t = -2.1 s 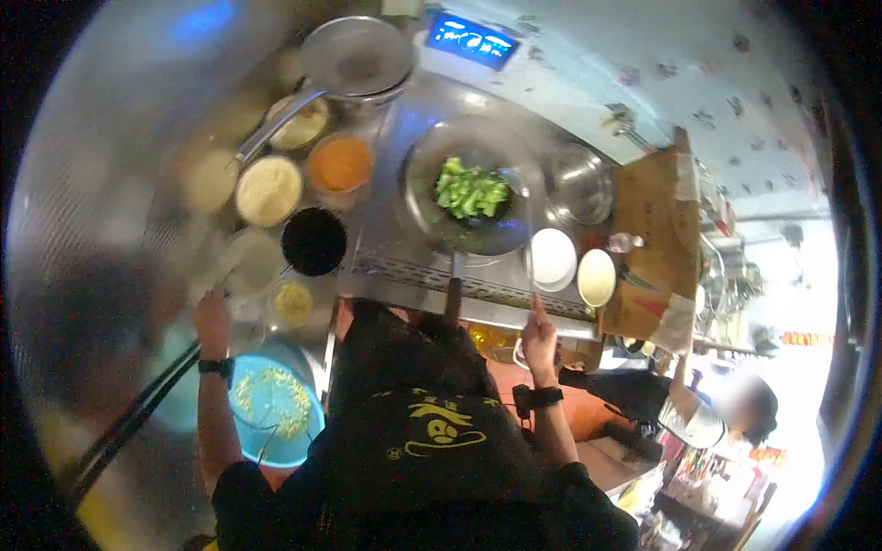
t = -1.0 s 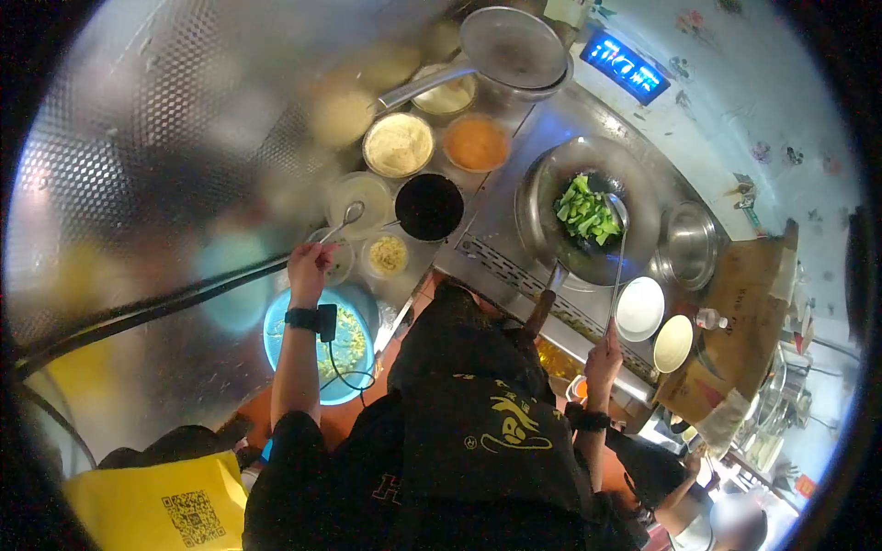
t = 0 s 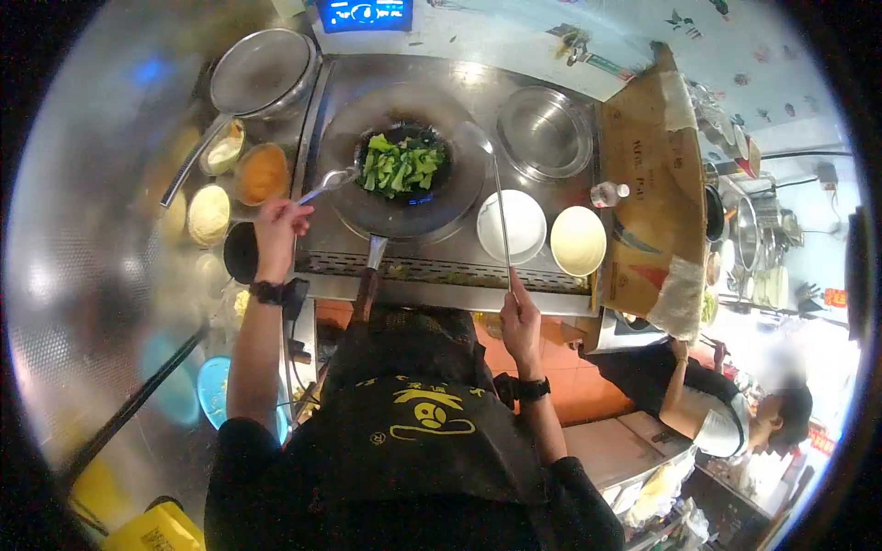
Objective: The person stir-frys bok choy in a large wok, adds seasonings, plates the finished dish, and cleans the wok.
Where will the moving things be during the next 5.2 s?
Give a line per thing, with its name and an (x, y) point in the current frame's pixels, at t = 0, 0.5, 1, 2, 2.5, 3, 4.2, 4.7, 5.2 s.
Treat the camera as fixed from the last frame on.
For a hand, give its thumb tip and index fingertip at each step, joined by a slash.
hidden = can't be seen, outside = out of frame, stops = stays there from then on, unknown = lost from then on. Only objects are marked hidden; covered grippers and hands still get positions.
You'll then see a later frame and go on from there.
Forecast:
long steel ladle: (498, 186) (395, 188) (221, 174) (227, 170) (393, 167) (201, 229) (405, 185) (379, 173) (271, 188)
small metal spoon: (325, 186) (286, 215) (200, 289) (211, 304) (198, 306) stops
left hand: (294, 204)/(295, 207) (247, 257)/(249, 257) (187, 317)/(186, 316) (197, 321)/(196, 317) (198, 315)/(206, 327) (209, 336)/(207, 332) (255, 285)/(253, 300) (305, 295)/(301, 295) (277, 316)/(273, 314)
right hand: (508, 297)/(513, 270) (459, 285)/(452, 255) (260, 198)/(258, 188) (275, 199)/(268, 191) (437, 254)/(435, 230) (258, 268)/(251, 254) (451, 272)/(447, 249) (436, 265)/(428, 242) (327, 244)/(321, 224)

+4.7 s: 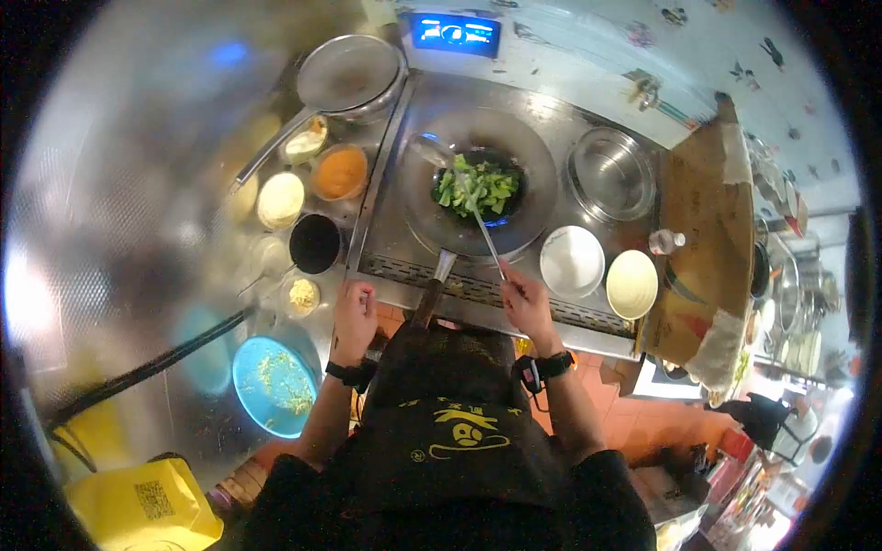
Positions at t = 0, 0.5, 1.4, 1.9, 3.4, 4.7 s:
long steel ladle: (464, 190) (371, 185) (483, 200) (486, 239) hidden (484, 217)
clear plastic jar of white seasoning: hidden hidden hidden hidden outside (581, 504)
yellow jar lid: hidden hidden hidden hidden outside (621, 520)
left hand: (373, 293)/(369, 292) (339, 307)/(335, 305) (368, 283)/(365, 281) (486, 333)/(474, 328) (566, 530)/(570, 530) (553, 490)/(593, 462)
right hand: (506, 285)/(501, 263) (404, 248)/(400, 228) (518, 292)/(515, 269) (518, 332)/(535, 306) outside (587, 541)/(614, 515)

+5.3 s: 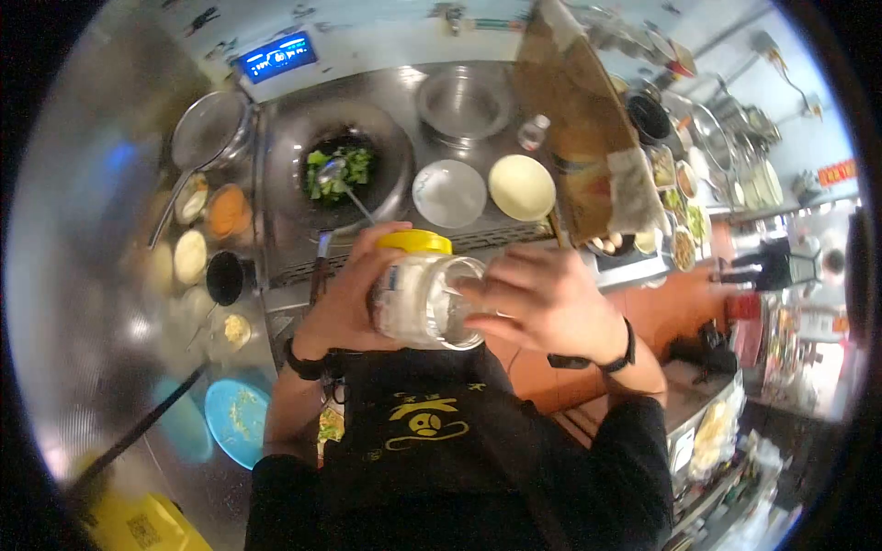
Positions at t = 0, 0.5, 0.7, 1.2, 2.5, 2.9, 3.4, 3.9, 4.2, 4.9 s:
clear plastic jar of white seasoning: (425, 300) (302, 264) (265, 254) (252, 242) (283, 212) (252, 220) (242, 237) (263, 228) (263, 232) (271, 218)
yellow jar lid: (413, 244) (274, 220) (241, 213) (229, 201) (254, 174) (228, 205) (218, 227) (236, 199) (235, 199) (243, 190)
small plastic scoop spoon: (455, 292) (293, 266) (243, 243) (246, 246) (277, 183) (327, 161) (351, 154) (248, 209) (256, 216) (260, 192)
left hand: (415, 337)/(417, 256) (310, 295)/(274, 223) (280, 281)/(240, 218) (265, 268)/(230, 208) (293, 239)/(247, 180) (262, 242)/(226, 208) (255, 257)/(216, 229) (279, 256)/(228, 204) (279, 262)/(227, 207) (282, 246)/(236, 198)
right hand: (487, 322)/(473, 287) (323, 282)/(309, 264) (271, 272)/(261, 253) (290, 283)/(262, 257) (311, 203)/(300, 189) (365, 168)/(360, 164) (365, 155)/(366, 149) (284, 235)/(269, 217) (287, 237)/(272, 222) (291, 205)/(282, 196)

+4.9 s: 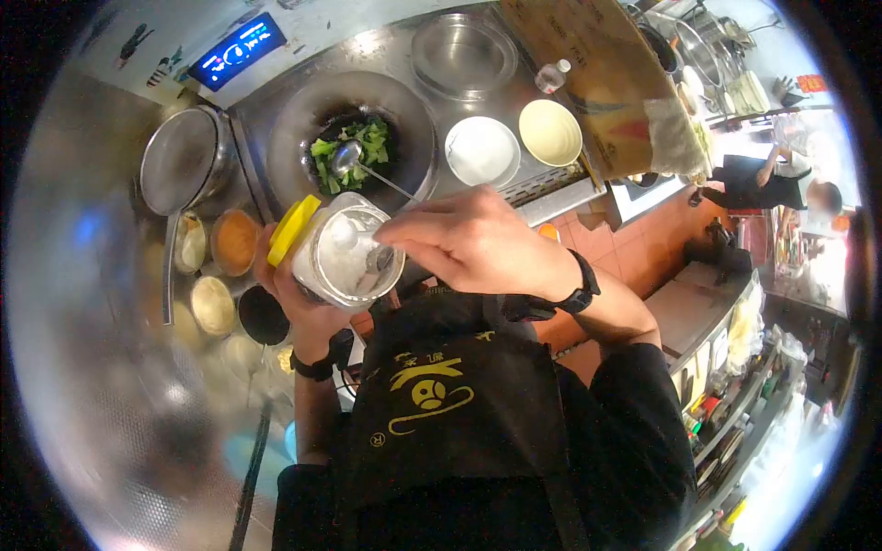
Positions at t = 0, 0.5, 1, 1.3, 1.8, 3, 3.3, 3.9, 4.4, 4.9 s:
clear plastic jar of white seasoning: (347, 252) (342, 242) (294, 269) (300, 284) (481, 316) (708, 438) (693, 451) (676, 509) (646, 535) hidden
yellow jar lid: (294, 229) (289, 221) (256, 267) (261, 281) (460, 280) (716, 451) (703, 469) (675, 524) (650, 540) hidden
small plastic scoop spoon: (356, 237) (349, 229) (363, 131) (373, 148) hidden hidden hidden hidden hidden hidden
left hand: (369, 279)/(292, 243) (365, 269)/(288, 232) (312, 287)/(256, 271) (323, 300)/(262, 287) (490, 342)/(461, 289) (698, 434)/(701, 432) (689, 448)/(698, 447) (670, 503)/(679, 500) (661, 387)/(657, 384) (555, 366)/(543, 346)
right hand: (412, 244)/(395, 235) (404, 236)/(387, 228) (402, 129)/(396, 126) (404, 148)/(398, 139) (499, 359)/(496, 334) (712, 446)/(723, 441) (700, 463)/(709, 469) (672, 517)/(681, 523) (653, 533)/(645, 539) (670, 520)/(663, 530)

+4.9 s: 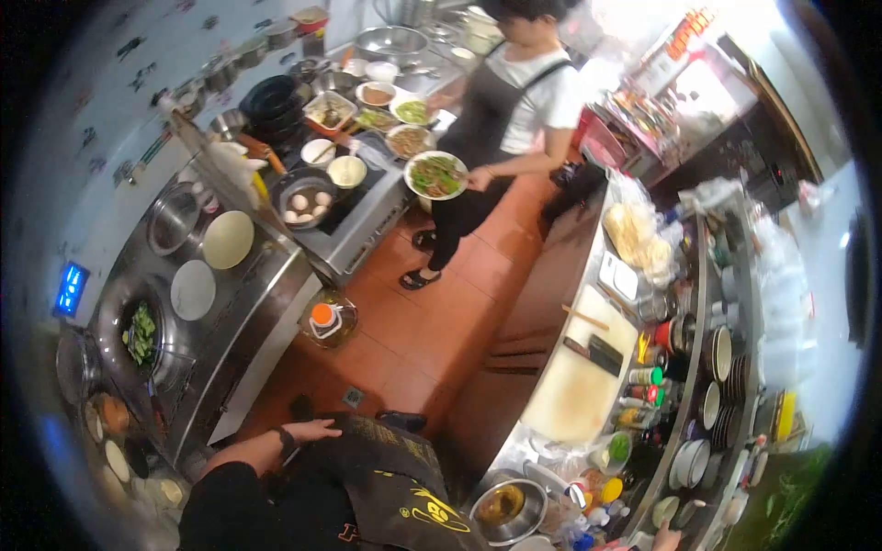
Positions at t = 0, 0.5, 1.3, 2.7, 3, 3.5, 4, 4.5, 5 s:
long steel ladle: (165, 351) (165, 351) (157, 352) (151, 345) (143, 348) (144, 346) (128, 346) (126, 335) (124, 345)
left hand: (337, 436)/(331, 422) (141, 346)/(134, 345) (150, 411)/(156, 411) (161, 402)/(166, 412) (161, 403)/(166, 414) (163, 401)/(165, 411) (157, 401)/(158, 407) (152, 408)/(155, 415) (158, 412)/(159, 415)
right hand: (666, 520)/(671, 530) (388, 393)/(411, 371) (185, 352)/(182, 334) (195, 323)/(207, 319) (176, 368)/(185, 367) (173, 375)/(173, 374) (160, 347)/(150, 339) (155, 342)/(148, 333) (152, 339)/(148, 337)

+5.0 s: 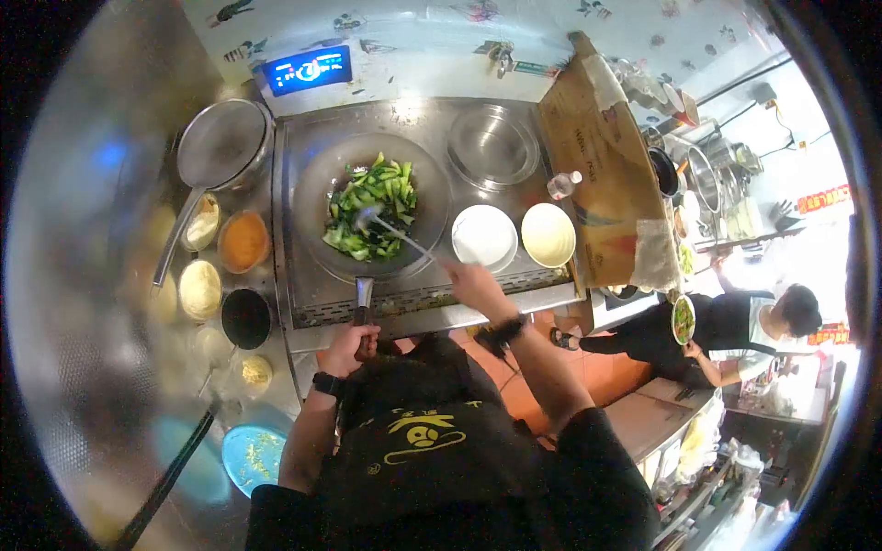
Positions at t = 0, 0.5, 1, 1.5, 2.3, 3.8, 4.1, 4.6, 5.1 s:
long steel ladle: (397, 234) (430, 233) (395, 241) (422, 219) (416, 245) (398, 226) (402, 239) (413, 218) (418, 248)
right hand: (461, 276)/(446, 262) (481, 280)/(465, 260) (466, 275)/(448, 263) (469, 271)/(458, 257) (465, 278)/(453, 262) (455, 268)/(442, 251) (454, 275)/(442, 258) (461, 265)/(447, 246) (466, 285)/(453, 269)

